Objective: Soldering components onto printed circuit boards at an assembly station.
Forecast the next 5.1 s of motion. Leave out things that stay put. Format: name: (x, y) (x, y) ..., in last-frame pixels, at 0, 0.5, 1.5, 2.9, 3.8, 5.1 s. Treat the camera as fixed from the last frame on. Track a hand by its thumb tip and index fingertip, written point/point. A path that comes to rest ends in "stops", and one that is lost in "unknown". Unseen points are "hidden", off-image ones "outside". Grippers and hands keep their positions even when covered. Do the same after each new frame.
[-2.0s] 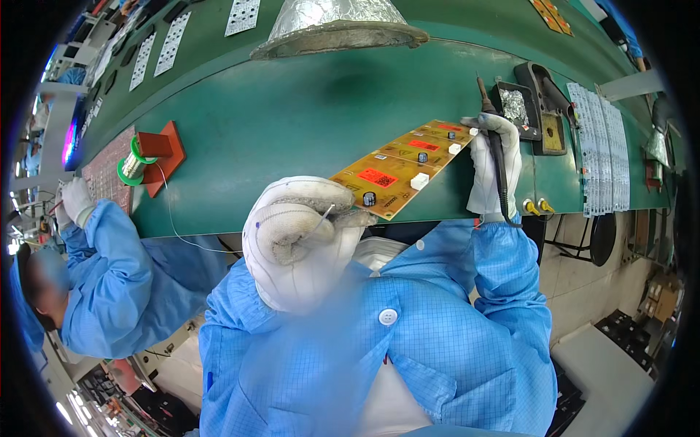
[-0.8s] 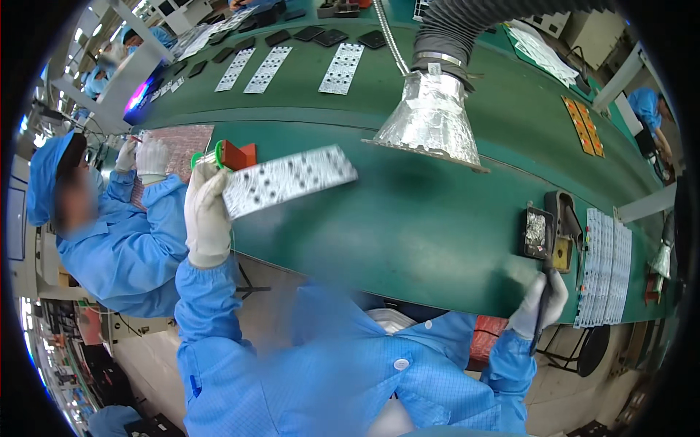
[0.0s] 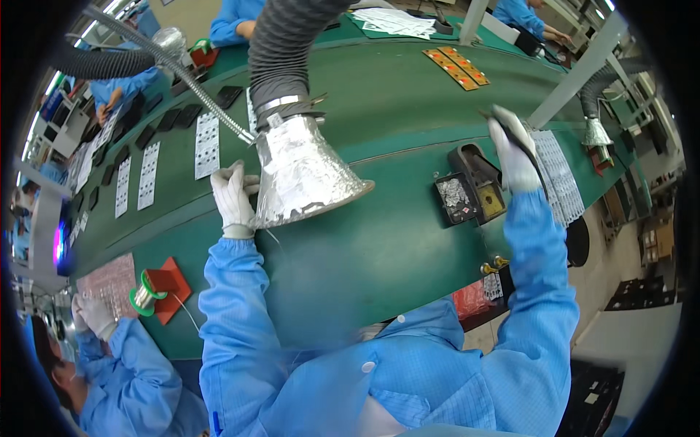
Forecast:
white and orange circuit board panel: (450, 69) (454, 71) (445, 225) (362, 250) (360, 251) (376, 239)
black soldering iron: (512, 135) (477, 92) (521, 191) (476, 212) (475, 213) (443, 292)
thin solder wire: (271, 236) (273, 235) (277, 234) (388, 269) (366, 280) (380, 269)
left hand: (241, 166)/(236, 169) (252, 165)/(245, 168) (252, 164)/(242, 164) (381, 275)/(381, 266) (353, 292)/(352, 285) (369, 284)/(367, 274)
right hand: (493, 124)/(496, 112) (474, 90)/(480, 83) (507, 192)/(507, 177) (461, 211)/(470, 201) (462, 212)/(466, 202) (423, 293)/(430, 277)

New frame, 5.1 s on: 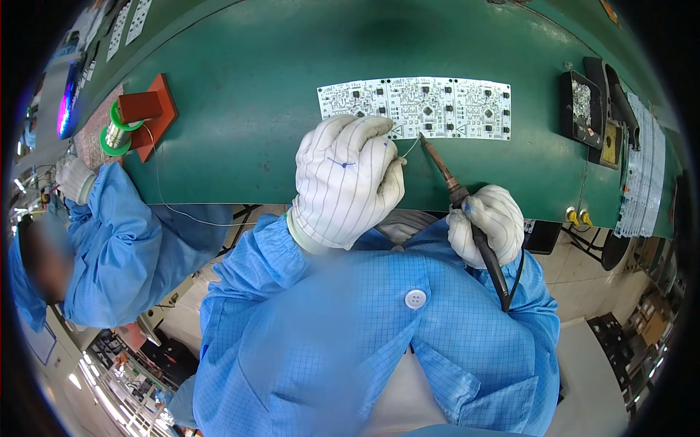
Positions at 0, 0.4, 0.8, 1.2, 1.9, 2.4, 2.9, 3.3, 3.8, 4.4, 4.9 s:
white and orange circuit board panel: (419, 107) (417, 107) (433, 115) (433, 113) (431, 114) (431, 114) (428, 110) (427, 123) (434, 123) (433, 111) (443, 102)
black soldering iron: (476, 227) (476, 227) (597, 190) (598, 190) (569, 175) (573, 159) (565, 158) (553, 156) (554, 154) (563, 161) (564, 166)
thin solder wire: (409, 151) (406, 151) (423, 165) (405, 162) (349, 144) (326, 119) (269, 85) (263, 120) (268, 130) (278, 100) (287, 96)
left hand: (387, 163)/(387, 150) (385, 163)/(384, 151) (398, 174)/(397, 161) (379, 168)/(379, 163) (337, 150)/(333, 144) (315, 132)/(309, 131) (309, 124)/(288, 120) (322, 161)/(277, 155) (326, 173)/(280, 169) (327, 147)/(294, 136) (330, 142)/(298, 134)
right hand: (451, 209)/(469, 199) (457, 212)/(475, 199) (596, 186)/(607, 184) (598, 178)/(606, 176) (564, 164)/(573, 156) (561, 131)/(562, 118) (541, 141)/(561, 129) (530, 134)/(548, 120) (529, 131)/(549, 119) (537, 140)/(561, 131) (536, 143)/(562, 137)

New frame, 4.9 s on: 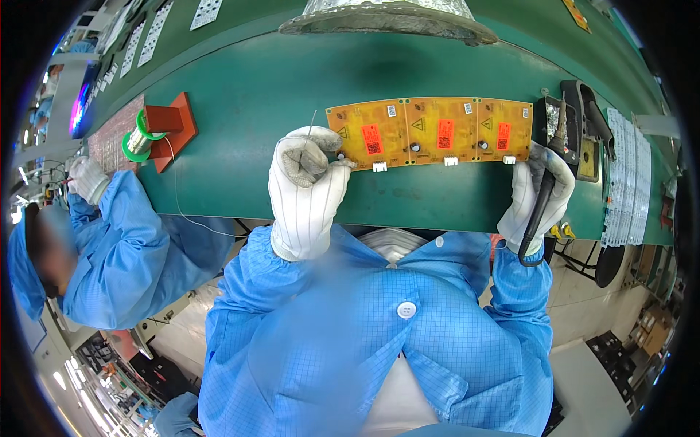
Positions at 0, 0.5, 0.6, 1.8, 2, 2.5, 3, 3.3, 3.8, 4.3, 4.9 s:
white and orange circuit board panel: (440, 131) (436, 158) (424, 173) (393, 166) (289, 139) outside outside stops
white and orange circuit board panel: (575, 14) (575, 14) (575, 14) (575, 14) (575, 14) (575, 14) (575, 14) (566, 5) outside (594, 64) (454, 115)
black soldering iron: (547, 180) (544, 189) (540, 189) (585, 207) (575, 207) (591, 193) (618, 70) (584, 37) (594, 13) (657, 116) (570, 183)
thin solder wire: (312, 123) (301, 114) (312, 109) (271, 108) (301, 89) (346, 65) outside outside outside outside (369, 74)
left hand: (345, 165)/(320, 156) (338, 157)/(320, 146) (341, 152)/(326, 148) (297, 147)/(289, 142) (202, 141)/(201, 129) outside (340, 3)/(324, 4) (341, 2)/(326, 7) (342, 4)/(329, 11) (353, 3)/(337, 5) (389, 101)/(364, 96)
right hand: (521, 163)/(543, 155) (519, 171)/(538, 158) (516, 170)/(534, 159) (582, 193)/(589, 190) (571, 194)/(579, 190) (586, 181)/(593, 177) (609, 50)/(608, 46) (581, 25)/(586, 23) (586, 21)/(586, 13) (644, 101)/(644, 89) (558, 172)/(571, 156)

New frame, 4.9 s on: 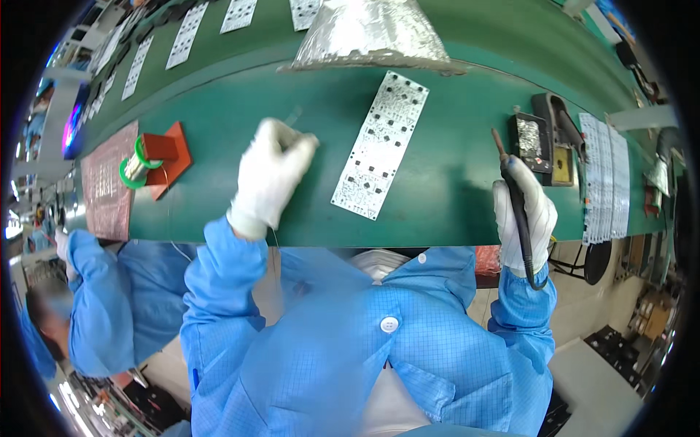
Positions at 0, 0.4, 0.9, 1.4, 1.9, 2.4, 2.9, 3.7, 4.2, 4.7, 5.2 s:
white and orange circuit board panel: (382, 144) (379, 145) (364, 181) (363, 181) (362, 181) (362, 182) (362, 182) (363, 181) (374, 164) stops
black soldering iron: (514, 194) (517, 190) (511, 184) (511, 184) (510, 184) (509, 184) (461, 261) (478, 260) (558, 214) (506, 209) (466, 218)
thin solder wire: (293, 117) (197, 259) (214, 247) (392, 209) (393, 209) (389, 214) (396, 215) (384, 212) (376, 194) (361, 201) (361, 198)
left hand: (313, 142)/(291, 139) (349, 207)/(333, 189) (338, 213)/(326, 205) (372, 210)/(381, 198) (379, 216)/(386, 200) (374, 222)/(376, 209) (380, 228)/(383, 212) (372, 220)/(372, 212) (367, 197)/(368, 191) (348, 206)/(345, 204) (345, 207)/(343, 200)
right hand: (500, 185)/(512, 166) (504, 175)/(513, 163) (499, 178)/(507, 164) (501, 179)/(507, 164) (500, 179)/(506, 164) (500, 178)/(504, 163) (446, 260)/(454, 245) (462, 257)/(469, 245) (554, 197)/(561, 191) (498, 202)/(499, 189) (453, 214)/(456, 199)

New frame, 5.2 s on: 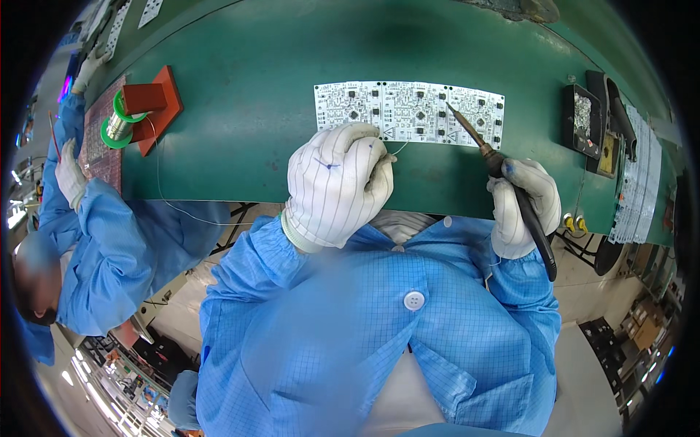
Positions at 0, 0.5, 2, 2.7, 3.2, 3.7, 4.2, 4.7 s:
white and orange circuit board panel: (413, 113) (414, 111) (446, 120) (449, 121) (433, 136) (436, 139) (442, 128) (439, 137)
black soldering iron: (516, 191) (517, 184) (517, 179) (538, 163) (549, 173) (552, 175) (553, 175) (552, 163)
thin solder wire: (399, 150) (396, 150) (361, 133) (339, 87) (297, 75) (302, 75) (284, 78) (298, 84)
left hand: (378, 158)/(377, 151) (374, 157)/(373, 152) (348, 138)/(346, 134) (355, 133)/(347, 120) (314, 112)/(313, 118) (318, 113)/(315, 119) (320, 119)/(312, 117) (311, 144)/(309, 119)
right hand: (502, 183)/(509, 167) (508, 178)/(513, 161) (509, 173)/(516, 156) (535, 131)/(539, 118) (535, 149)/(549, 137) stops

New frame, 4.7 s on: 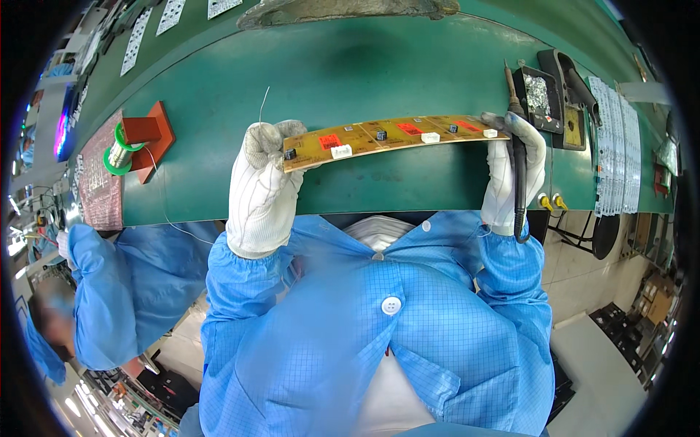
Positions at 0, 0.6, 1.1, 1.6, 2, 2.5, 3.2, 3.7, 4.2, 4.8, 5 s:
white and orange circuit board panel: (394, 135) (338, 140) (337, 138) (340, 137) (339, 137) (349, 138) (348, 148) (348, 147) (349, 146) (448, 141) (390, 157)
black soldering iron: (517, 144) (459, 155) (514, 130) (495, 121) (491, 120) (502, 126) (504, 140) (507, 142) (534, 153) (581, 176) (536, 170)
thin solder wire: (264, 105) (235, 114) (381, 142) (385, 139) (385, 137) (389, 100) (401, 111) (404, 110) (401, 108) (171, 172) (173, 188)
left hand: (275, 153)/(277, 136) (256, 135)/(240, 140) (371, 149)/(363, 139) (377, 146)/(369, 137) (376, 145)/(369, 141) (389, 120)/(365, 99) (391, 149)/(392, 118) (389, 146)/(391, 119) (390, 146)/(393, 117) (432, 138)/(430, 130) (440, 164)/(443, 154)
right hand: (495, 137)/(510, 119) (439, 146)/(441, 130) (496, 134)/(493, 121) (481, 130)/(475, 118) (480, 126)/(471, 116) (487, 134)/(481, 123) (486, 152)/(482, 131) (492, 158)/(487, 133) (518, 157)/(517, 137) (575, 158)/(581, 150) (520, 157)/(521, 143)

